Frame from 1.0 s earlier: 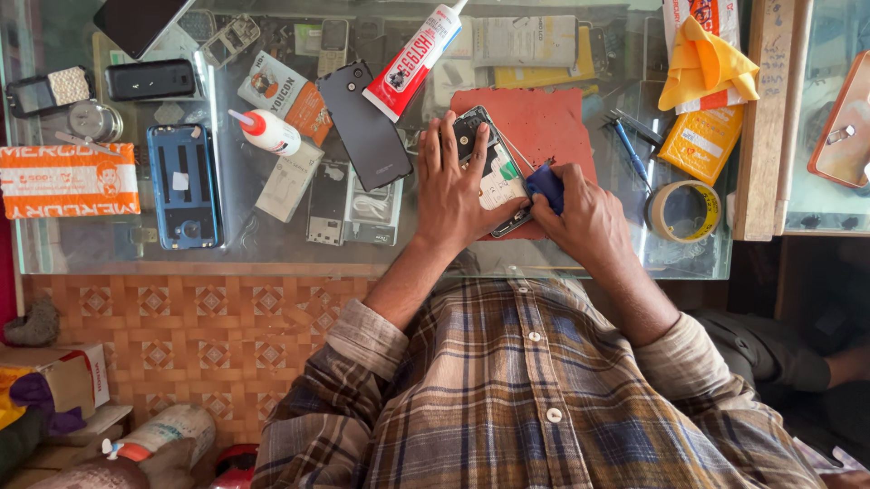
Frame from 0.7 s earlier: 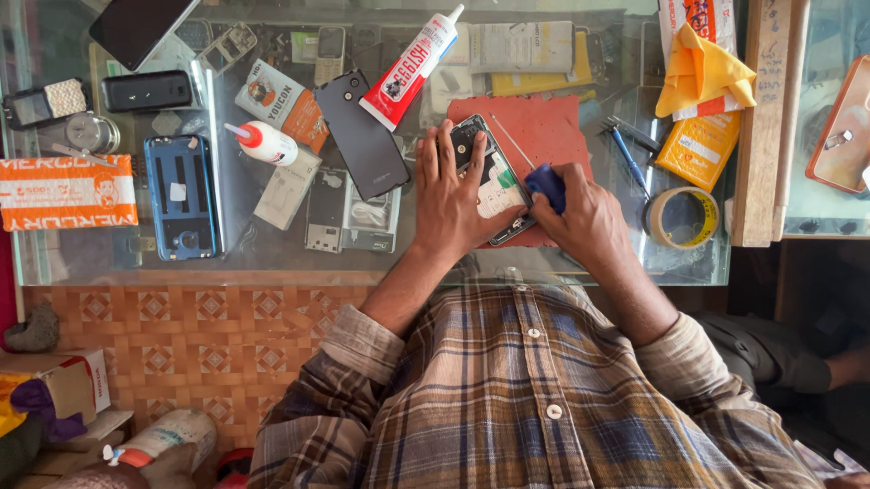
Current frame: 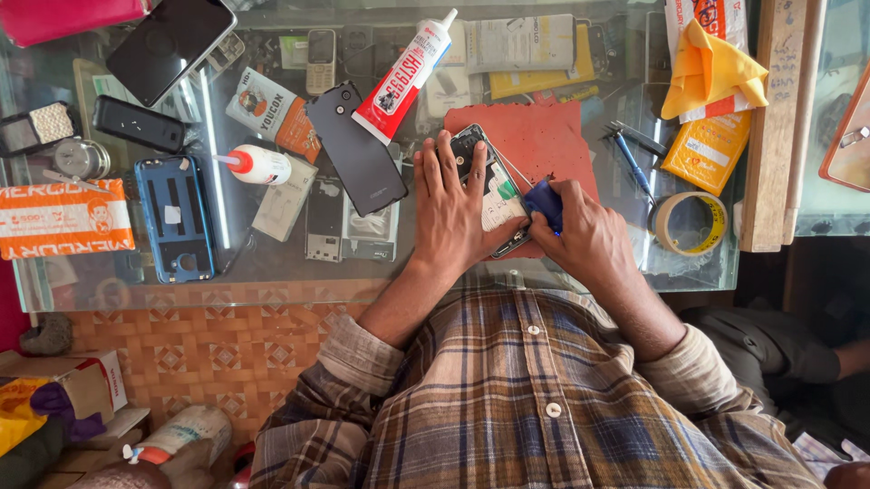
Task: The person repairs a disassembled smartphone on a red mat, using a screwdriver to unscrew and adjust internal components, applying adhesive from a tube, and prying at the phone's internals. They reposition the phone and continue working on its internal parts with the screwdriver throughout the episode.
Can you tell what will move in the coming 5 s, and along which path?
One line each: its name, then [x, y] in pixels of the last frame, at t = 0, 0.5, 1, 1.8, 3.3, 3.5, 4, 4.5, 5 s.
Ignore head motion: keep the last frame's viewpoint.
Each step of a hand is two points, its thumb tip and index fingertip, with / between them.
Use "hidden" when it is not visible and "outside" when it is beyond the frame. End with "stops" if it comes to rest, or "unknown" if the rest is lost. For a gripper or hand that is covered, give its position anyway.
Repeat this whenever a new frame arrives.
blue-handled screwdriver: [540, 196] [536, 194] [540, 194] [541, 182] [575, 216] [575, 215] [572, 211] [578, 194] [579, 192]
left hand: [521, 220]/[473, 139] [522, 222]/[476, 140] [523, 222]/[476, 142] [525, 214]/[476, 138] [493, 230]/[508, 169] [495, 227]/[507, 172] [496, 218]/[514, 160] [490, 223]/[512, 166] [488, 221]/[511, 165]
right hand: [535, 215]/[559, 189] [532, 211]/[556, 187] [537, 210]/[559, 185] [534, 198]/[556, 174] [570, 233]/[588, 203] [572, 230]/[590, 201] [567, 228]/[586, 199] [573, 215]/[584, 179] [577, 211]/[587, 176]

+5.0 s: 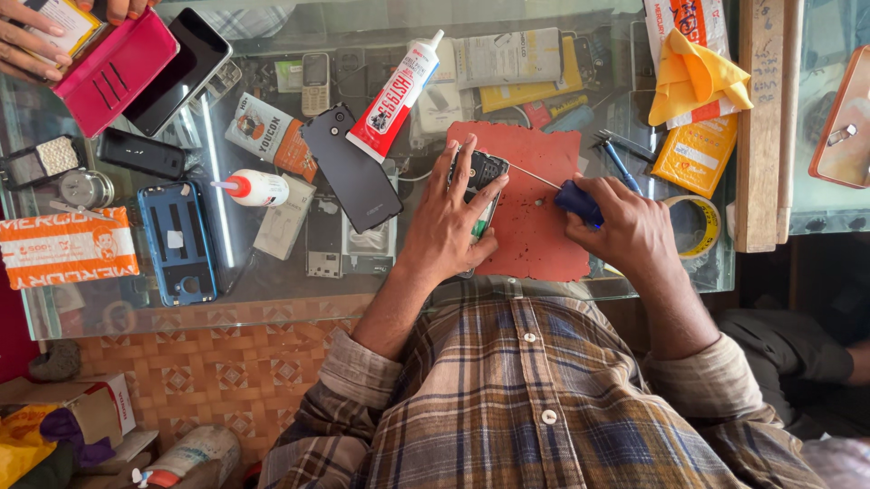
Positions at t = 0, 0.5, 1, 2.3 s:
blue-handled screwdriver: [574, 198] [575, 227] [562, 234] [571, 218]
left hand: [485, 231]/[505, 176] [495, 210]/[482, 155] [497, 216]/[484, 160] [491, 210]/[482, 168]
right hand: [572, 217]/[580, 183] [571, 244]/[587, 212] [557, 249]/[577, 219] [568, 237]/[581, 202]

